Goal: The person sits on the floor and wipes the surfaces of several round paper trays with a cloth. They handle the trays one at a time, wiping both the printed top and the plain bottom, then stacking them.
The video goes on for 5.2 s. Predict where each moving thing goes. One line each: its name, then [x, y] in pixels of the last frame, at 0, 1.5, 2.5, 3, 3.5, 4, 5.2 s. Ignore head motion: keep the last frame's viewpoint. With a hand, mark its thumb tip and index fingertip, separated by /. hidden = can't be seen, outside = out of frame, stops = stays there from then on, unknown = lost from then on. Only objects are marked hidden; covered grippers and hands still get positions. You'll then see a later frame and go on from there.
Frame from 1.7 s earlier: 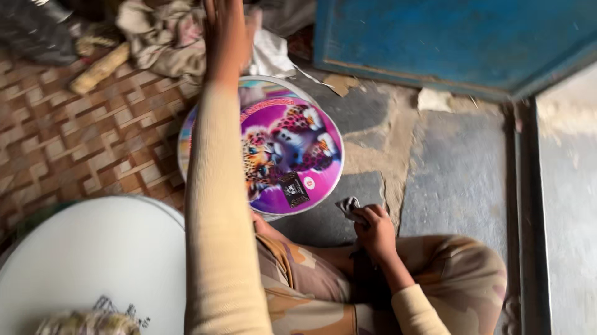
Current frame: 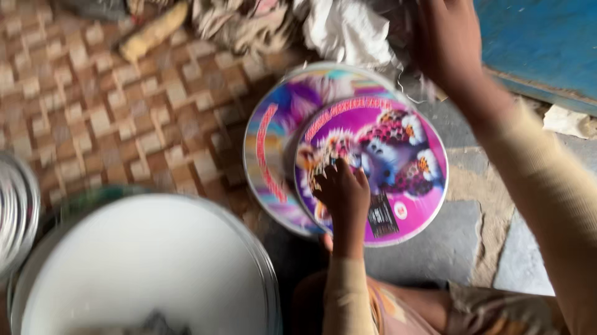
purple leopard-print round tray: [370, 170] [420, 171] [474, 273] [465, 260] [466, 257] [481, 262] [479, 273]
grey wiping cloth: hidden [430, 250] [551, 276] [515, 271] [493, 302] [448, 322] [484, 174]
left hand: [358, 165]/[335, 153] [390, 231]/[371, 217] [418, 253]/[393, 235] [401, 232]/[376, 216] [385, 218]/[377, 207] [391, 226]/[383, 210] [384, 236]/[391, 212]

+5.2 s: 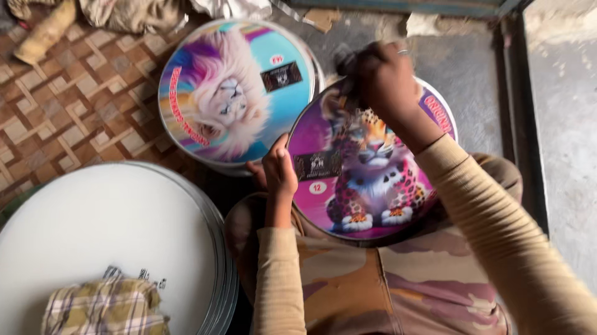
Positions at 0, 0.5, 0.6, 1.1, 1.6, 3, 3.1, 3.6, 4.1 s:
purple leopard-print round tray: [369, 160] [365, 157] [365, 156] [372, 150] [364, 148] [353, 102] [364, 103] [386, 145] [368, 157]
grey wiping cloth: [353, 74] [369, 74] [362, 126] [394, 114] [421, 139] [408, 199] [383, 167] [441, 197] [453, 207]
left hand: [282, 145]/[295, 130] [266, 149]/[289, 134] [271, 145]/[288, 132] [292, 136]/[291, 134] [294, 137]/[289, 126] [250, 146]/[260, 149] [250, 143]/[259, 152] [357, 217]/[347, 224] [393, 245]/[387, 248]
right hand: [363, 78]/[359, 80] [369, 96]/[377, 88] [373, 116]/[387, 100] [397, 120]/[404, 113] [432, 133]/[432, 135] [411, 189]/[446, 160] [390, 176]/[397, 139] [448, 180]/[439, 145] [449, 183]/[458, 149]

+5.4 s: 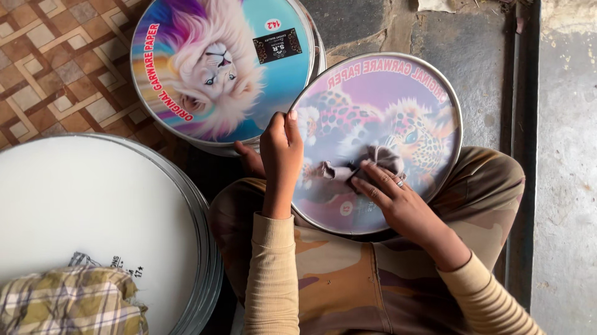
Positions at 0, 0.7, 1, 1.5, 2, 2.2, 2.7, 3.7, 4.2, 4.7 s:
purple leopard-print round tray: [373, 144] [383, 139] [379, 143] [385, 140] [383, 131] [386, 133] [384, 135] [379, 147] [376, 141] [381, 136]
grey wiping cloth: [366, 167] [313, 180] [335, 85] [346, 81] [326, 172] [392, 58] [380, 140] [393, 188] [413, 101] [330, 210]
left hand: [293, 112]/[292, 125] [299, 112]/[296, 131] [305, 119]/[299, 130] [301, 116]/[300, 130] [303, 115]/[297, 128] [306, 118]/[296, 129] [323, 118]/[297, 124] [305, 114]/[293, 129] [308, 119]/[293, 125] [311, 134]/[299, 124]
right hand: [385, 198]/[353, 180] [311, 198]/[305, 189] [344, 114]/[342, 100] [365, 115]/[361, 99] [354, 185]/[344, 175] [405, 98]/[410, 93] [401, 147]/[400, 144] [416, 204]/[414, 196] [434, 122]/[433, 109] [360, 210]/[347, 201]

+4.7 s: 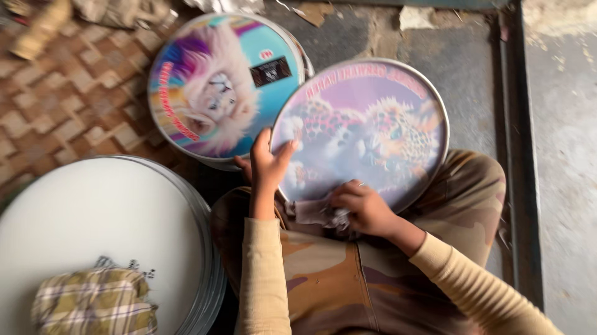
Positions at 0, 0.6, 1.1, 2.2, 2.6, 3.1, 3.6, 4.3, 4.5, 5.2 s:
purple leopard-print round tray: [359, 140] [274, 66] outside hidden hidden hidden hidden hidden hidden hidden
blue lion-print round tray: [227, 87] [227, 87] [227, 87] [227, 87] [232, 79] [225, 90] [295, 102] [368, 178] [367, 172] [379, 168]
grey wiping cloth: [322, 213] [376, 150] [367, 165] [368, 169] [370, 166] [368, 173] [415, 150] [382, 155] [381, 153] [340, 181]
left hand: [296, 145]/[284, 138] [243, 133]/[246, 125] outside unknown
right hand: [351, 211]/[336, 203] [392, 140]/[393, 134] [377, 149]/[373, 140] [375, 153]/[370, 142] [376, 156]/[368, 144] [374, 154]/[369, 145] [449, 132]/[440, 126] [409, 161]/[401, 130] [401, 169]/[413, 127] [337, 184]/[332, 143]

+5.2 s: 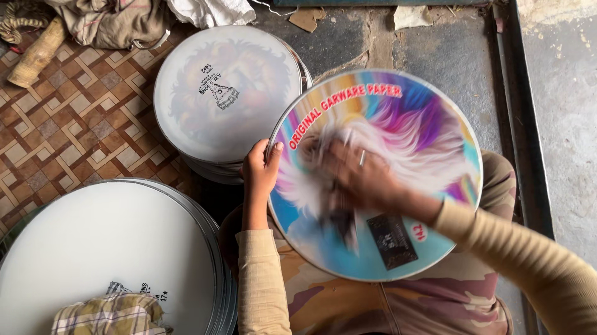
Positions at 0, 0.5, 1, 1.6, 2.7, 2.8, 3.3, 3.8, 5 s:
blue lion-print round tray: [375, 175] [382, 170] [387, 162] [393, 172] [395, 169] [395, 167] [393, 166] [388, 164] [391, 179]
grey wiping cloth: [336, 191] [307, 216] [298, 196] [316, 173] [363, 86] [314, 190] [434, 127] [472, 164] [425, 111]
right hand: [333, 194]/[327, 153] [311, 205]/[290, 172] [311, 207]/[297, 191] [322, 165]/[333, 153] [369, 86]/[378, 77] [347, 190]/[336, 174] [428, 124]/[422, 119] [467, 162]/[466, 153] [422, 127]/[416, 113]

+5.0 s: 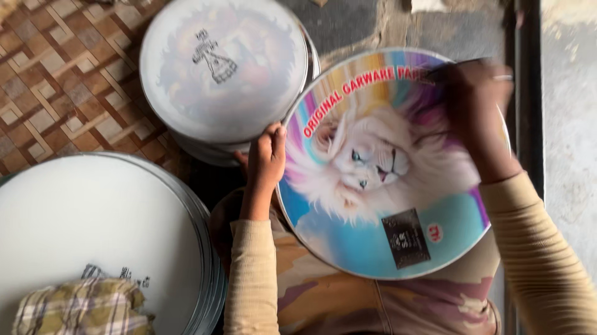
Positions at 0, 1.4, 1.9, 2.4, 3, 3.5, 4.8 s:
blue lion-print round tray: [394, 163] [403, 163] [394, 170] [344, 147] [323, 111] [311, 141] [382, 106]
grey wiping cloth: [438, 93] [311, 148] [476, 141] [377, 253] [407, 230] [411, 223] [297, 87]
left hand: [281, 127]/[285, 127] [281, 117]/[284, 123] [294, 125]/[283, 142] [232, 155]/[225, 142] [336, 187]/[351, 182] [257, 143]/[225, 129] [248, 134]/[255, 136]
right hand: [433, 110]/[429, 95] [338, 157]/[333, 148] [463, 142]/[464, 128] [393, 255]/[386, 241] [416, 226]/[420, 211] [418, 217]/[422, 203] [308, 100]/[299, 83]

